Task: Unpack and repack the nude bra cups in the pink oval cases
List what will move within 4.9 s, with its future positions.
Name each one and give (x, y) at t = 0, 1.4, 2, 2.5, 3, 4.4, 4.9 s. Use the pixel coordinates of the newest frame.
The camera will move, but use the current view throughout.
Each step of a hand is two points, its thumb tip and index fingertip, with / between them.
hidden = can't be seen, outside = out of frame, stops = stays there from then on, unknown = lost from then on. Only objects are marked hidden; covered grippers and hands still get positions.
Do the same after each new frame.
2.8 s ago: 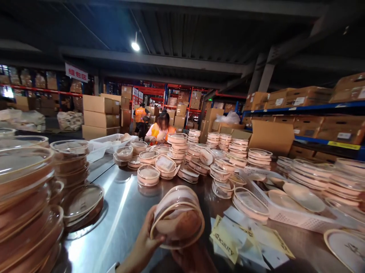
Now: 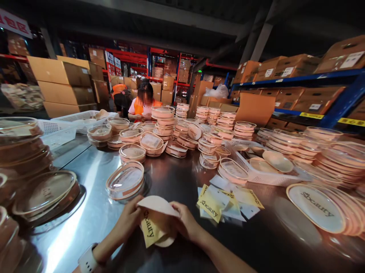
nude bra cup pair: (160, 216) (150, 247) (144, 242) (155, 206) (180, 211) (160, 201) (168, 199)
yellow and white beauty card: (152, 229) (159, 198) (151, 192) (157, 194) hidden hidden (160, 210)
left hand: (151, 203)/(150, 207) (154, 208)/(159, 213) (150, 206)/(163, 210) (154, 208)/(161, 202) (169, 251)/(158, 207) (163, 220)/(144, 189) (134, 195)/(135, 182)
right hand: (165, 216)/(164, 214) (160, 233)/(155, 222) (162, 244)/(158, 247) (166, 223)/(165, 209) (165, 245)/(174, 211) (158, 227)/(171, 191) (174, 202)/(167, 202)

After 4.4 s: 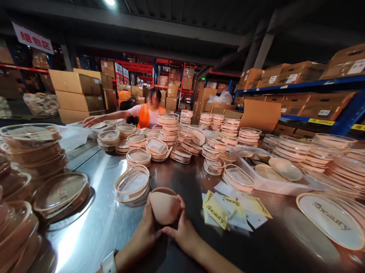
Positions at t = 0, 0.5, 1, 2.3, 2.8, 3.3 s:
pink oval case with clear lid: (132, 184) (130, 183) (138, 192) (163, 209) (161, 201) (164, 210)
nude bra cup pair: (165, 206) (172, 203) (184, 194) (162, 210) (161, 202) (163, 212)
left hand: (167, 224)/(149, 193) (139, 198)/(140, 185) (135, 195)/(145, 187) (154, 216)/(150, 185) (153, 205)/(143, 189) (156, 226)/(144, 191)
right hand: (163, 232)/(175, 196) (178, 206)/(171, 206) (186, 204)/(187, 187) (176, 210)/(173, 192) unknown

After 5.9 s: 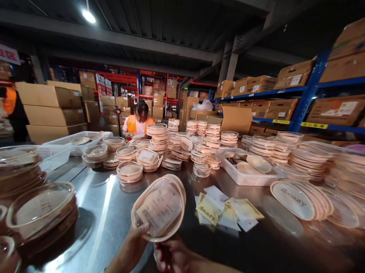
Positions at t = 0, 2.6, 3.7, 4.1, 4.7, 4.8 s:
pink oval case with clear lid: (159, 208) (119, 200) stops
nude bra cup pair: (161, 206) hidden (157, 215) (155, 207) (158, 207) (159, 211)
yellow and white beauty card: (158, 209) hidden (175, 209) (168, 213) (181, 211) (181, 209)
left hand: (149, 220)/(154, 202) (146, 216)/(140, 195) (150, 209)/(149, 214) (149, 208)/(153, 208) (158, 216)/(160, 219) (160, 217)/(164, 229)

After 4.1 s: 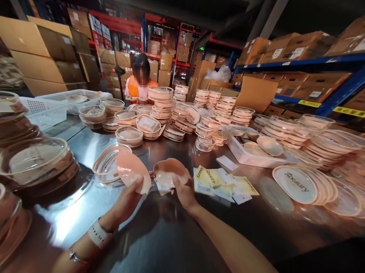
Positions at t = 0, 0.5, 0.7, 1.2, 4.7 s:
nude bra cup pair: (153, 174) (156, 175) (157, 179) (154, 168) (135, 171)
yellow and white beauty card: (166, 181) (179, 181) (179, 179) (161, 184) (172, 176)
left hand: (146, 176)/(150, 175) (154, 183)/(157, 185) (157, 184)/(160, 195) (153, 182)/(151, 180) unknown
right hand: (171, 174)/(175, 175) (163, 181)/(162, 182) (159, 186)/(159, 194) (166, 178)/(165, 183) (160, 194)/(162, 184)

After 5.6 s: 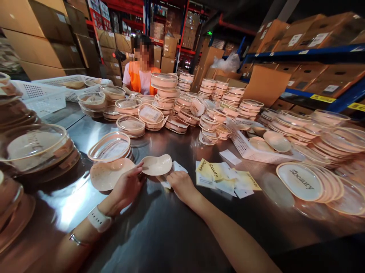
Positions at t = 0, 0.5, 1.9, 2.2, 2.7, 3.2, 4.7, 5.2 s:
nude bra cup pair: (134, 170) (157, 208) (157, 207) (157, 208) (155, 182) (156, 188) (159, 195) (160, 194)
yellow and white beauty card: (174, 174) (191, 187) (188, 222) (186, 216) (183, 179) (194, 186) (185, 179) (191, 172)
left hand: (143, 169)/(147, 162) (163, 187)/(156, 176) (159, 185)/(165, 188) (158, 186)/(160, 191) (158, 178)/(164, 178) (161, 183)/(166, 178) (156, 191)/(168, 192) (157, 194)/(164, 195)
right hand: (170, 181)/(168, 185) (177, 163)/(169, 181) (165, 205)/(150, 180) (161, 199)/(150, 180) (178, 162)/(177, 161) (185, 168)/(187, 168) (179, 164)/(177, 161) (179, 166)/(178, 158)

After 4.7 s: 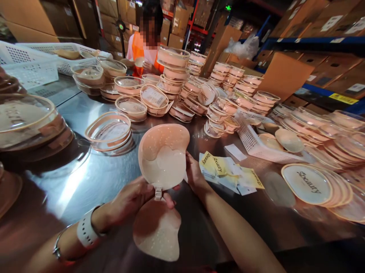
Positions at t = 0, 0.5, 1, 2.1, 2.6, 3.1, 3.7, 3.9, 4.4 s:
pink oval case with clear lid: (109, 132) (109, 132) (109, 132) (109, 132) (109, 132) (109, 132) (110, 131) (112, 141) (125, 146)
nude bra cup pair: (160, 190) (161, 188) (161, 188) (150, 184) (151, 162) (169, 157) (181, 156) (181, 154) (166, 161)
yellow and white beauty card: (188, 171) (195, 165) (202, 158) (157, 164) (165, 159) (150, 163) (164, 162) (168, 161) hidden
left hand: (157, 185)/(170, 186) (158, 188)/(166, 189) (159, 184)/(167, 189) (159, 171)/(159, 168) (159, 166)/(160, 168) (163, 180)/(150, 151) (124, 143)/(121, 133) (127, 148)/(127, 143) (125, 148)/(131, 143)
right hand: (183, 155)/(180, 151) (181, 157)/(181, 149) (191, 152)/(189, 148) (172, 177)/(159, 180) (162, 181)/(173, 162) (178, 170)/(174, 159) (198, 157)/(180, 152) (189, 157)/(178, 153) (171, 171)/(169, 156)

